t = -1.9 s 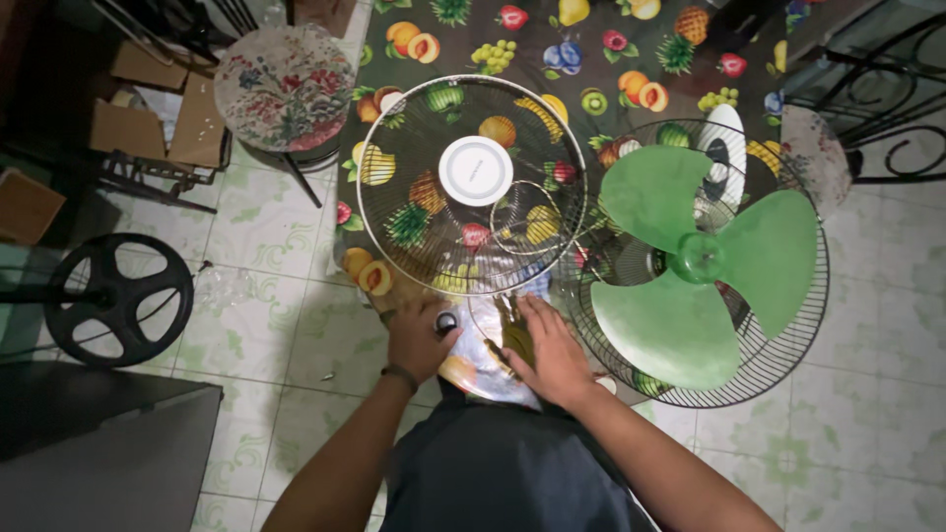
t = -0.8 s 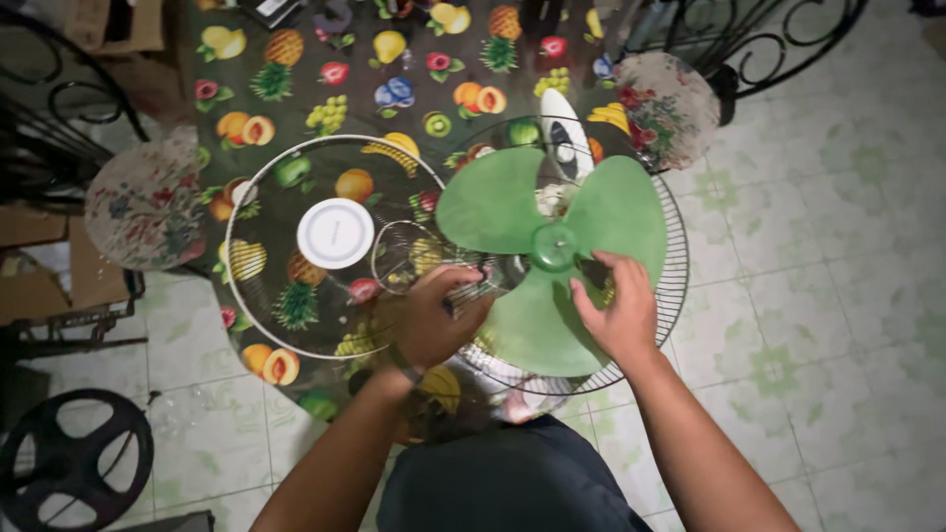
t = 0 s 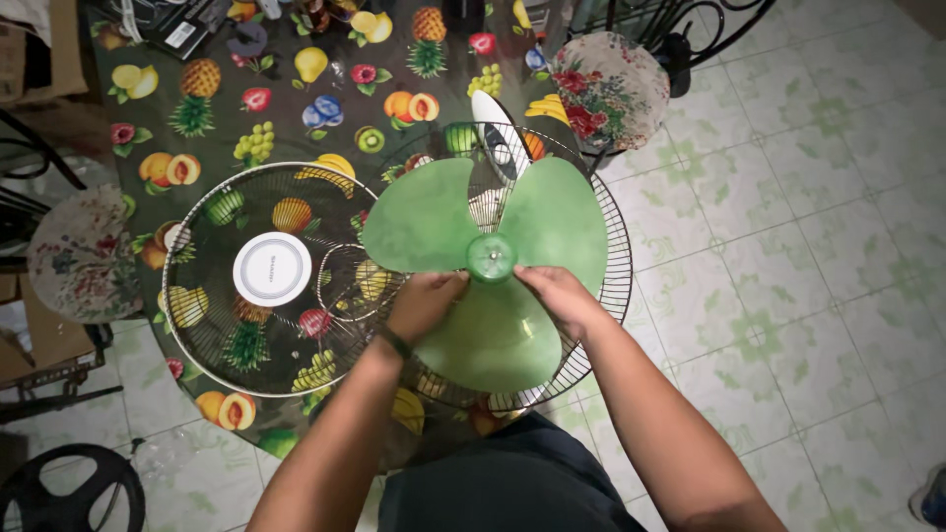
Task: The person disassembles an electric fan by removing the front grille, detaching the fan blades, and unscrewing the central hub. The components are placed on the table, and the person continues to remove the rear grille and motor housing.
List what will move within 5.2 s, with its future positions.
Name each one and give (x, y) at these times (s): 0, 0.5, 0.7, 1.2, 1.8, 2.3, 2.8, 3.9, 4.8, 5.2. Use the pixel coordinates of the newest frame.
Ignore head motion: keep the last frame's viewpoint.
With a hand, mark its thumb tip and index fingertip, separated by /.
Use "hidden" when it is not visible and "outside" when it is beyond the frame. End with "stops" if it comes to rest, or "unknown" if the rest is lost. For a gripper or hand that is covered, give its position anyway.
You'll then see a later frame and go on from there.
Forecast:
left hand: (464, 280)/(464, 285) (477, 296)/(469, 294) (476, 297)/(469, 295) (477, 297)/(468, 298) (445, 259)/(457, 267) (447, 256)/(451, 247) (444, 254)/(451, 245) (458, 254)/(462, 254) stops
right hand: (517, 268)/(507, 286) (506, 285)/(520, 297) (506, 285)/(517, 294) (505, 284)/(513, 293) (544, 264)/(515, 273) (543, 262)/(520, 270) (544, 260)/(518, 267) (529, 257)/(512, 264) stops

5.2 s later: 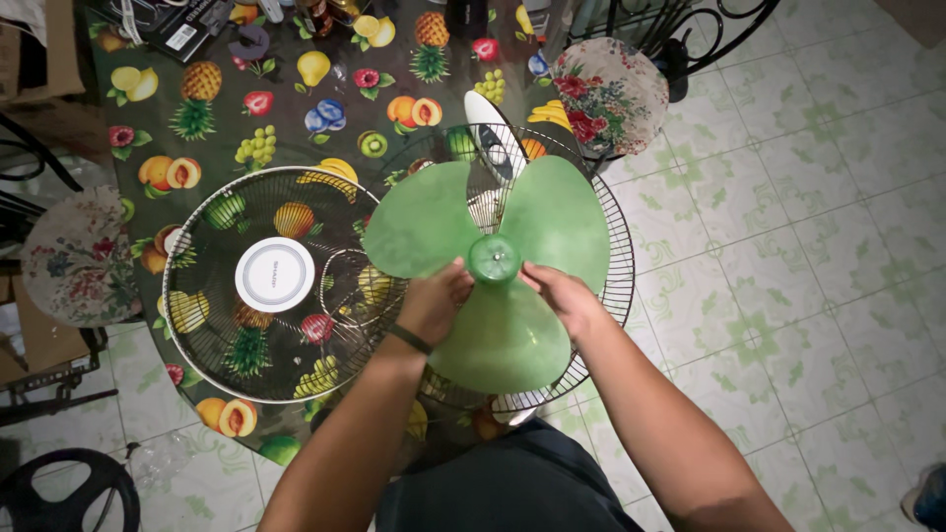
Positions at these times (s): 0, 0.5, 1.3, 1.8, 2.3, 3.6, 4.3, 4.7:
green three-blade fan propeller: (494, 259) (494, 258) (485, 257) (485, 255) (486, 256) (482, 238) (402, 243) (330, 268)
left hand: (458, 261)/(462, 265) (448, 290)/(457, 273) (464, 291)/(458, 262) (464, 285)/(456, 260) (468, 287)/(458, 258) (453, 273)/(475, 257) (387, 291)/(389, 271) (318, 294)/(340, 282)
right hand: (530, 264)/(514, 267) (528, 274)/(533, 255) (470, 285)/(488, 227) (473, 282)/(486, 234) (477, 282)/(495, 235) (465, 282)/(466, 205) (463, 272)/(472, 235) (419, 303)/(414, 310)

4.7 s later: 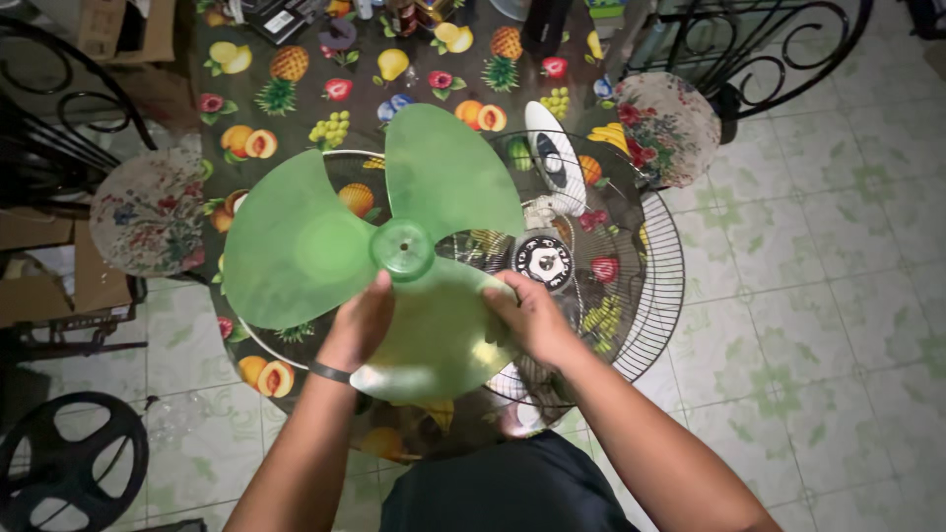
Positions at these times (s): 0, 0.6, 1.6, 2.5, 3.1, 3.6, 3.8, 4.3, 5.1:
green three-blade fan propeller: (402, 248) (310, 248) (330, 242) (320, 250) stops
left hand: (384, 272)/(403, 265) (324, 315)/(301, 314) (336, 290)/(317, 295) (309, 299)/(295, 285) (347, 352)/(338, 345) (399, 332)/(391, 316) (452, 315)/(450, 298) (519, 303)/(513, 243) (531, 294)/(524, 235)
right hand: (486, 291)/(478, 298) (382, 290)/(385, 298) (386, 288)/(401, 267) (341, 317)/(342, 260) (394, 345)/(390, 312) (473, 313)/(483, 284) (531, 290)/(550, 267) (531, 282)/(553, 248) (540, 285)/(546, 256)

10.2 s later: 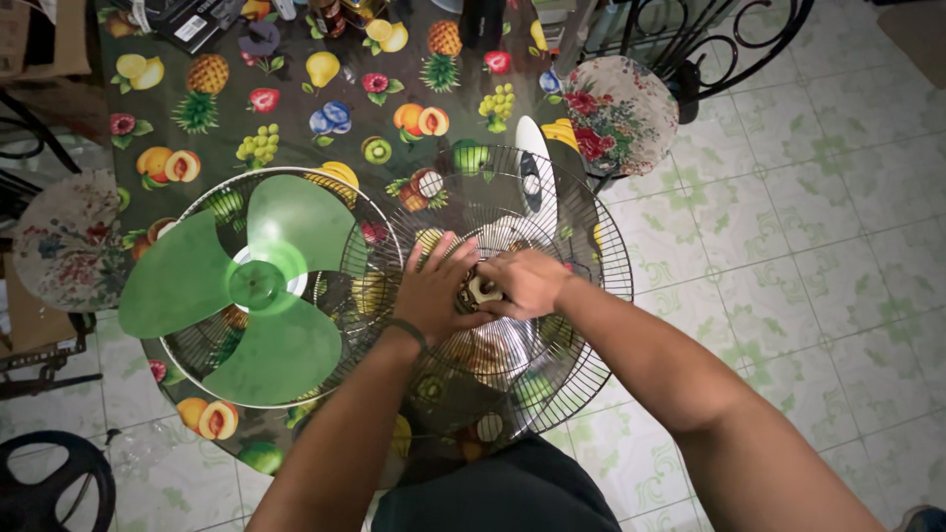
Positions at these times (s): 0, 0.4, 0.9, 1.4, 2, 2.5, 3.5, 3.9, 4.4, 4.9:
left hand: (488, 321)/(474, 253) (489, 319)/(475, 254) (483, 323)/(476, 252) (484, 321)/(479, 252) (496, 316)/(483, 255) (500, 313)/(498, 276) (514, 290)/(486, 283) (499, 313)/(505, 270) (518, 302)/(478, 289) (504, 311)/(473, 276)
right hand: (487, 310)/(489, 279) (483, 306)/(493, 279) (465, 293)/(502, 276) (475, 299)/(494, 277) (492, 314)/(496, 267) (604, 263)/(628, 241) (617, 268)/(617, 264) stops

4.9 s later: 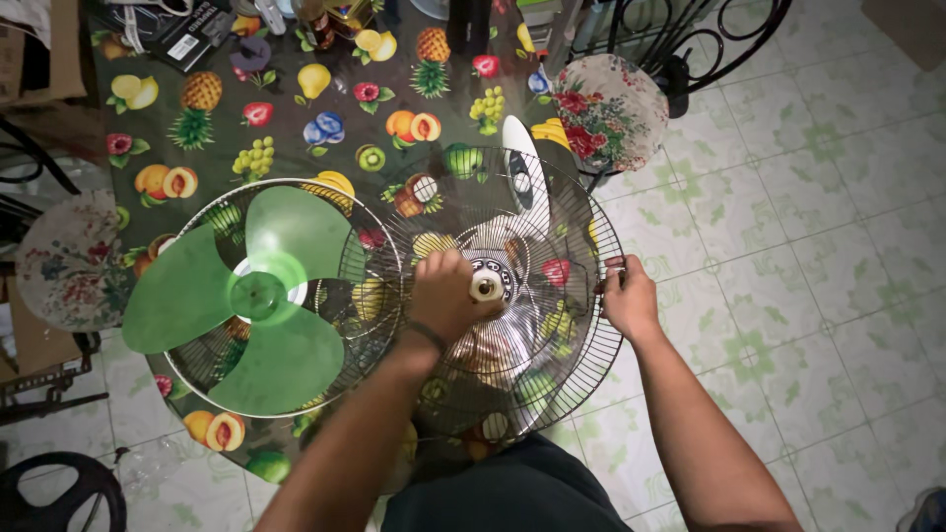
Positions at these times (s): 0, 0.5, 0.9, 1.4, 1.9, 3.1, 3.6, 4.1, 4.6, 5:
left hand: (499, 311)/(467, 278) (483, 318)/(472, 254) (465, 317)/(460, 262) (469, 314)/(455, 284) (467, 316)/(456, 305) (475, 326)/(461, 269) stops
right hand: (610, 270)/(608, 267) (589, 274)/(617, 242) (473, 312)/(498, 270) (475, 315)/(501, 257) (480, 312)/(505, 260) (481, 309)/(485, 260) (471, 305)/(485, 254) stops

